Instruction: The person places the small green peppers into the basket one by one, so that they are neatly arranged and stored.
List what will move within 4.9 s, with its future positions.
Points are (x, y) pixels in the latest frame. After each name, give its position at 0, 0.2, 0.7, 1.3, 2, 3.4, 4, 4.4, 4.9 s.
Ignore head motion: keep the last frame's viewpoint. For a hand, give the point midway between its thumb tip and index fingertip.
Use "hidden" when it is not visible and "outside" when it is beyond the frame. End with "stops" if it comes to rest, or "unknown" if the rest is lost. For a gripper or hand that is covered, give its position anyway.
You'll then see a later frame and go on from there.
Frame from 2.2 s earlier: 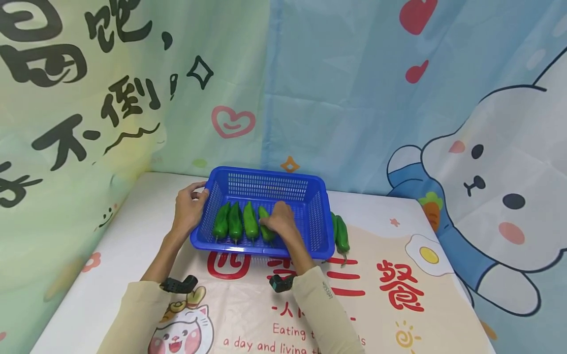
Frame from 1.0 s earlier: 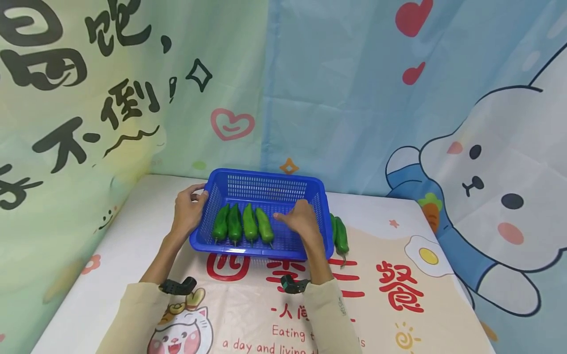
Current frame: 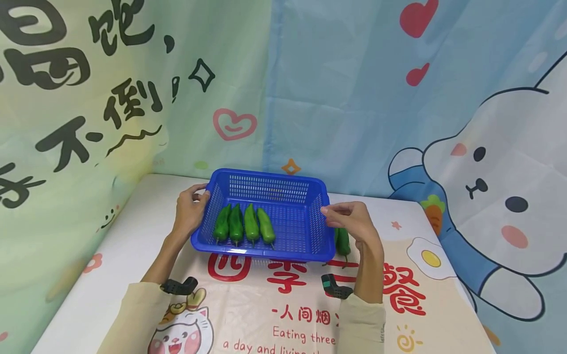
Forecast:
right hand: (331, 207) (341, 210) (358, 223) (365, 234) (356, 231) (352, 232) (354, 231) (356, 231) (358, 231)

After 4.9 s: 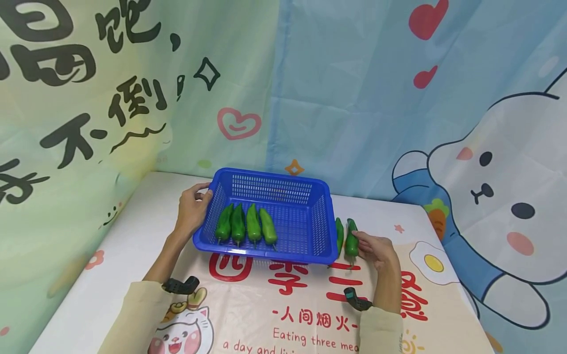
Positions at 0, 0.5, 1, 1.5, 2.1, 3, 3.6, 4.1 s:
slender dark green pepper: (352, 239) (353, 236) (353, 231) (352, 227) (349, 221) (332, 215) (319, 212) (306, 211)
right hand: (361, 233) (363, 230) (360, 225) (359, 221) (358, 215) (340, 208) (329, 206) (315, 204)

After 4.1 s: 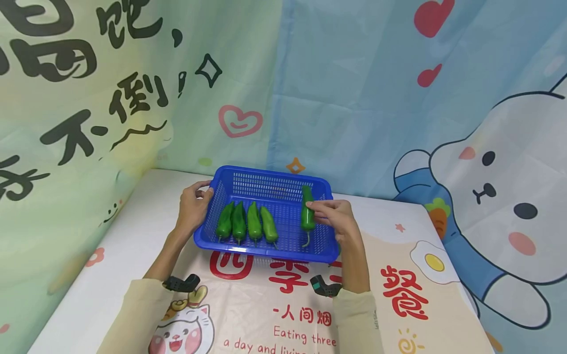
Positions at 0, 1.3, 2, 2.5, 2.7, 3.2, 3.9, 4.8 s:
slender dark green pepper: (307, 209) (283, 224) (280, 224) (280, 224) (280, 223) (282, 225) stops
right hand: (317, 203) (292, 220) (288, 215) (287, 215) (289, 214) (289, 216) (299, 215) (348, 206)

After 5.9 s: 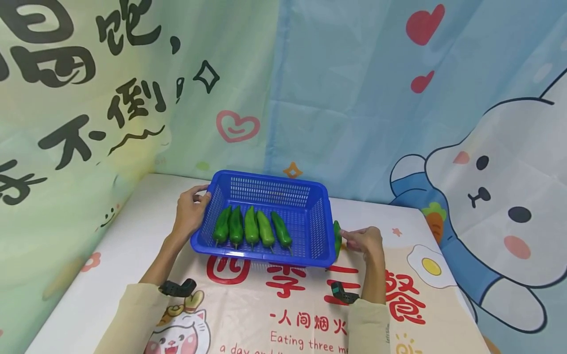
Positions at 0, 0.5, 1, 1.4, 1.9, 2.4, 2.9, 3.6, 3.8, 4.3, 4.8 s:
plump green pepper: (337, 238) (337, 238) (337, 237) (338, 238) (340, 234) (345, 229) (347, 220) (322, 214) (315, 214) (300, 215) (296, 220)
right hand: (352, 233) (345, 236) (344, 236) (344, 235) (349, 230) (355, 222) (355, 213) (330, 207) (322, 207) (307, 207) (303, 215)

